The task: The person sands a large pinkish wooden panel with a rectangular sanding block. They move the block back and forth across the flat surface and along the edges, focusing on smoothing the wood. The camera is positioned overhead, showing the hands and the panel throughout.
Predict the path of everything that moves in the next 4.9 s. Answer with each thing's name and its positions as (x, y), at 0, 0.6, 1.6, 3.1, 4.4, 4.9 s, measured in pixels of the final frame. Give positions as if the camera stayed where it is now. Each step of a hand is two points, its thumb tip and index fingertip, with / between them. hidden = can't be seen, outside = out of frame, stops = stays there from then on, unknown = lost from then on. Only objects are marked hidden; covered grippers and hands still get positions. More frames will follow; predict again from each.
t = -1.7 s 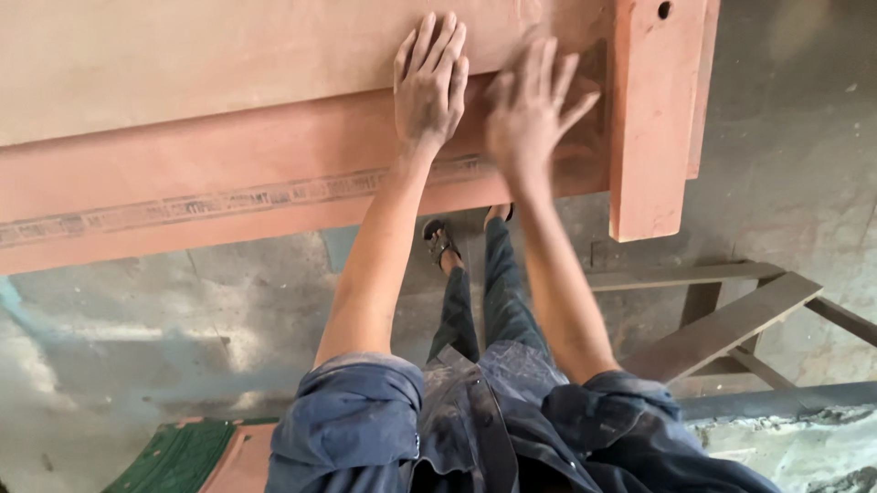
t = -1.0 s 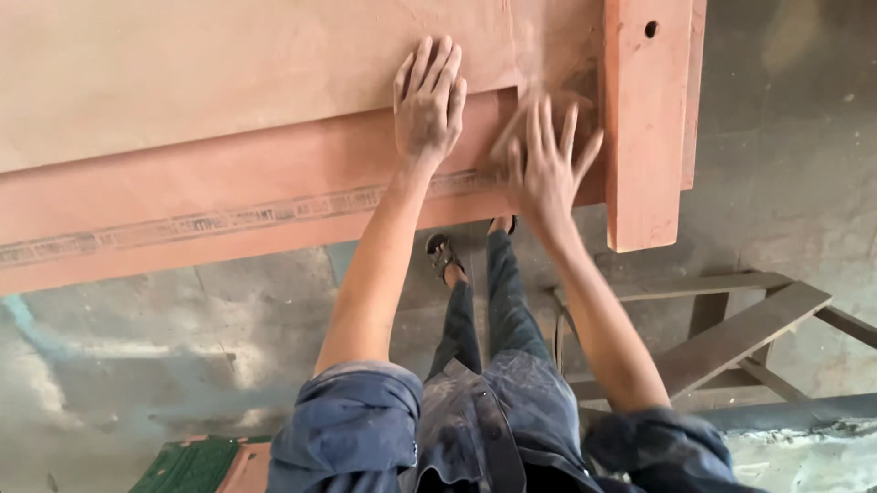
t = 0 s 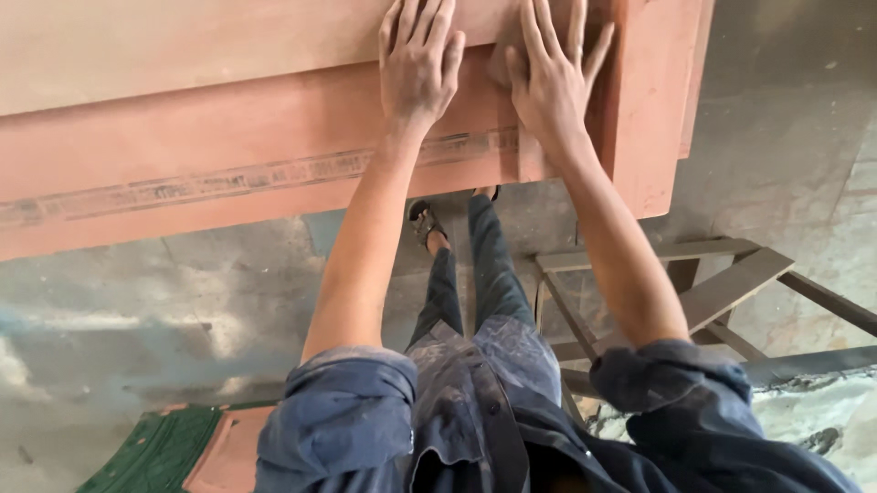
small brown sandpaper block: (537, 55) (535, 85) outside (523, 43) (518, 20) (521, 33)
left hand: (460, 28)/outside (454, 17)/outside (451, 38)/outside (450, 24)/outside outside (447, 4)/outside
right hand: (518, 72)/(533, 26) (496, 80)/(518, 23) (505, 5)/outside (495, 27)/outside (478, 17)/outside (482, 15)/outside

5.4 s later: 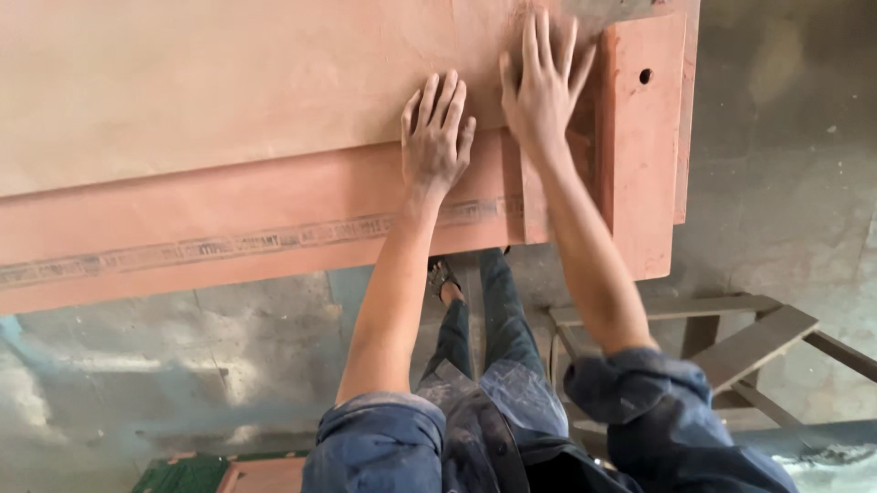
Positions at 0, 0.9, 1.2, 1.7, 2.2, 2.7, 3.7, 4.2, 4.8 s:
small brown sandpaper block: (540, 55) (525, 212) (529, 221) (535, 219) (546, 155) (543, 161) (547, 182) (538, 138) (544, 165)
right hand: (502, 69)/(531, 28) (500, 208)/(523, 174) (499, 217)/(527, 182) (498, 221)/(530, 188) (498, 178)/(532, 141) (497, 183)/(530, 146) (502, 196)/(535, 157) (487, 179)/(528, 131) (484, 191)/(530, 140)

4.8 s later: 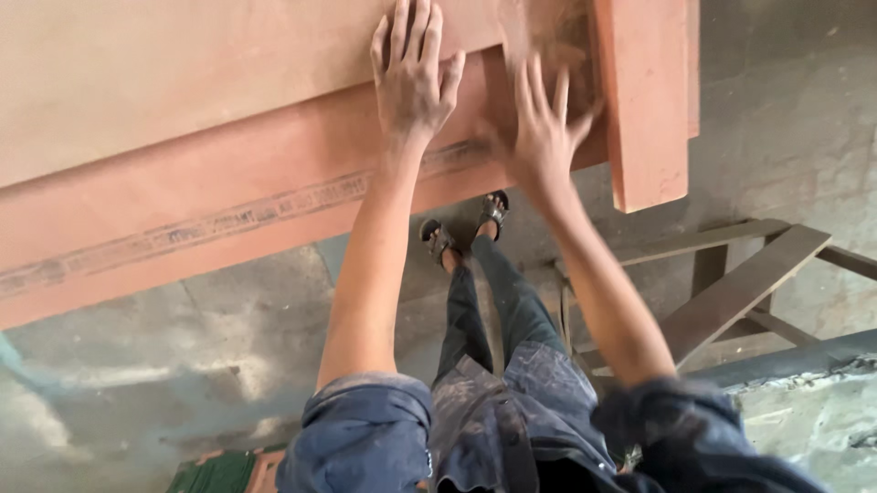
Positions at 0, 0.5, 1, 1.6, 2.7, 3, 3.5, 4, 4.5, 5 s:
small brown sandpaper block: (540, 85) (541, 72) (533, 126) (522, 22) hidden hidden hidden (528, 98) (516, 141) (514, 84)
left hand: (457, 45)/outside (459, 43)/outside (456, 36)/outside (455, 29)/outside (472, 63)/(499, 24) (470, 60)/(496, 23) (469, 59)/(496, 24) (471, 65)/(498, 31) (523, 156)/(525, 113) (498, 105)/(531, 78)
right hand: (475, 126)/(521, 57) (476, 114)/(520, 52) (480, 142)/(524, 91) (478, 76)/(525, 35) (492, 93)/(546, 88) (487, 77)/(541, 78) (501, 75)/(553, 76) (481, 119)/(520, 98) (555, 164)/(520, 142) (640, 53)/(676, 54)

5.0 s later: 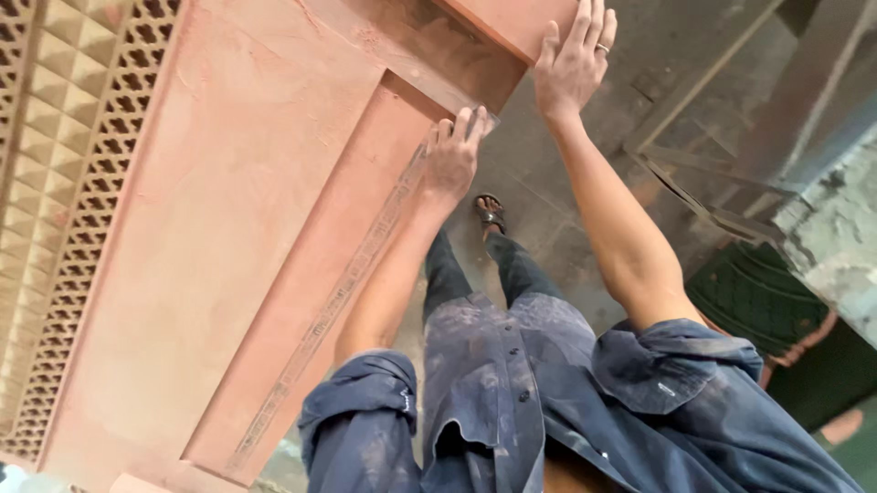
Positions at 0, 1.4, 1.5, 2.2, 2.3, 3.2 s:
small brown sandpaper block: (474, 126) (490, 109) (484, 132) (485, 144) (506, 108) (482, 155)
left hand: (473, 148)/(484, 113) (498, 149)/(496, 111) (492, 151)/(500, 114) (507, 154)/(506, 110) (511, 151)/(508, 113) (512, 165)/(502, 127)
right hand: (559, 25)/outside (560, 31)/outside (548, 35)/(600, 2) (533, 50)/(593, 2) (532, 46)/(592, 0) (533, 75)/(555, 18)

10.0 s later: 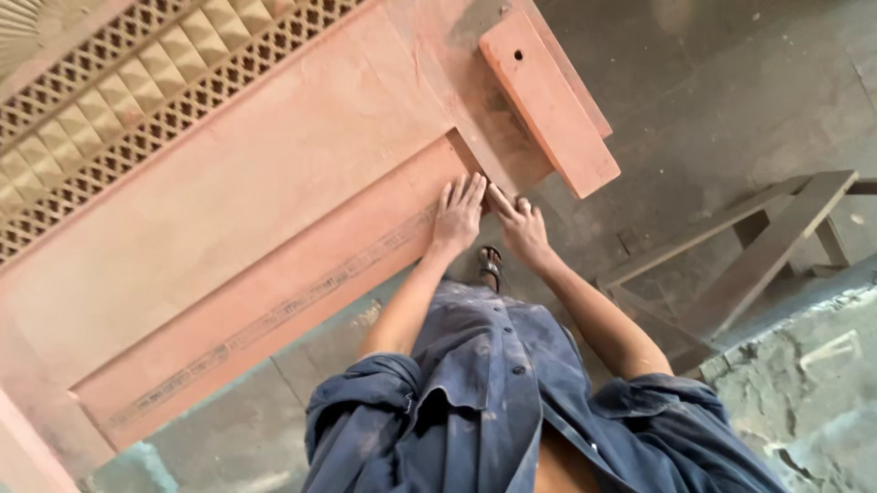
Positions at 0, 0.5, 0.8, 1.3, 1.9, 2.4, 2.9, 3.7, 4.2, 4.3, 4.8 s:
small brown sandpaper block: (495, 196) (510, 186) (514, 181) (507, 188) (504, 184) (492, 183) (509, 164) (457, 124) hidden hidden hidden
left hand: (480, 209)/(482, 180) (482, 209)/(477, 177) (484, 211)/(478, 177) (487, 218)/(481, 173) (483, 233)/(474, 181) (484, 230)/(478, 176) (482, 219)/(480, 168) (456, 191)/(443, 166) stops
right hand: (508, 227)/(491, 197) (518, 209)/(512, 173) (530, 211)/(518, 173) (528, 214)/(513, 175) (524, 214)/(508, 174) (516, 214)/(504, 170) (521, 196)/(515, 152) (441, 145)/(444, 115) (433, 124)/(446, 91) (450, 163)/(456, 130) (459, 171)/(472, 136)

